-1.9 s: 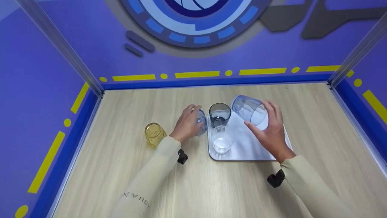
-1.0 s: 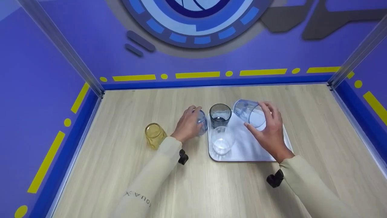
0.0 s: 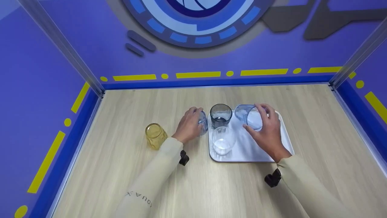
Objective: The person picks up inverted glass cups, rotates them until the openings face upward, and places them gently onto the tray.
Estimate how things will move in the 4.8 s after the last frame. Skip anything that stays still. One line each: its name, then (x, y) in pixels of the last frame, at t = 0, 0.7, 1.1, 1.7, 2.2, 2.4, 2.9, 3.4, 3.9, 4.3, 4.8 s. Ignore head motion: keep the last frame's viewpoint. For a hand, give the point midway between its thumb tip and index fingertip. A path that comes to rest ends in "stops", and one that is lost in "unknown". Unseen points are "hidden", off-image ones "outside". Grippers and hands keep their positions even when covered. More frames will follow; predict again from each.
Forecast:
light blue glass cup: (249, 116) (247, 118) (246, 118) (246, 119) (244, 120) (244, 119) (244, 119) (243, 119) stops
right hand: (251, 117) (249, 118) (248, 119) (247, 120) (245, 120) (245, 120) (244, 119) (243, 119) (242, 117) stops

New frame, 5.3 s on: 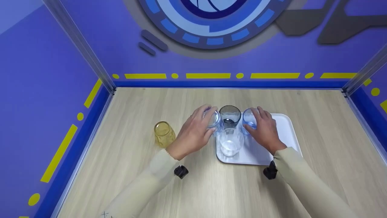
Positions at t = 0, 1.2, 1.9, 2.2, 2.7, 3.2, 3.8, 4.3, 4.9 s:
blue faceted glass cup: (213, 122) (217, 120) (219, 120) (220, 120) (222, 119) (225, 120) (228, 121) (232, 123) (232, 122)
right hand: (249, 119) (250, 118) (248, 120) (247, 121) (243, 125) (240, 126) stops

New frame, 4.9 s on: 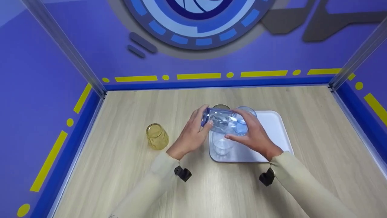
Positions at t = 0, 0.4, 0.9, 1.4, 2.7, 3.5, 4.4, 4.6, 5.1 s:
blue faceted glass cup: (223, 121) (225, 120) (228, 121) (230, 120) (236, 120) (242, 122) (247, 125) (248, 125) (250, 127)
left hand: (212, 115) (212, 115) (210, 117) (205, 120) (191, 124) (184, 124) (174, 125) (173, 126) (170, 128)
right hand: (230, 125) (232, 124) (234, 123) (237, 123) (243, 123) (248, 125) (252, 128) stops

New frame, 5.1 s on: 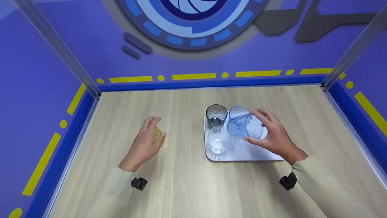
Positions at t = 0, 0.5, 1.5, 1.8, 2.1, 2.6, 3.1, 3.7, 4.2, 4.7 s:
blue faceted glass cup: (246, 126) (247, 128) (248, 132) (248, 133) (248, 133) (247, 134) (247, 135) stops
right hand: (249, 128) (250, 130) (248, 133) (248, 134) (248, 134) (247, 134) (246, 136) stops

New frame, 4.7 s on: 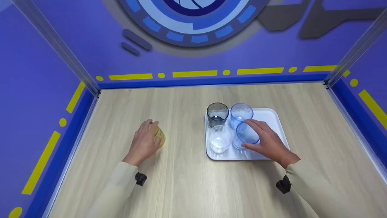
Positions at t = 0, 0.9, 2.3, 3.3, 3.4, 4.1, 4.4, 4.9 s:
amber yellow glass cup: (158, 135) (158, 135) (160, 135) (164, 133) (165, 133) (169, 131) (170, 130) (173, 128)
left hand: (161, 131) (160, 131) (162, 131) (167, 129) (167, 128) (170, 128) (171, 127) (174, 125)
right hand: (245, 135) (243, 135) (246, 133) (246, 131) (246, 130) (248, 128) (248, 127) (245, 127)

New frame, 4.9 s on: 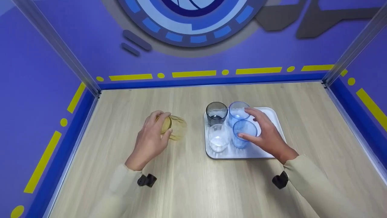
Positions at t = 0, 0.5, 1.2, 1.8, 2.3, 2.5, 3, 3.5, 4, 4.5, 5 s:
amber yellow glass cup: (173, 127) (175, 127) (181, 124) (186, 124) (190, 124) (192, 125) (199, 125) (205, 126) (212, 126) stops
left hand: (174, 124) (175, 124) (180, 122) (184, 121) (188, 122) (189, 122) (194, 121) (199, 121) (203, 120) stops
right hand: (243, 125) (242, 126) (239, 127) (236, 128) (233, 128) (232, 129) (229, 130) (226, 131) (226, 130) (226, 127) (226, 126)

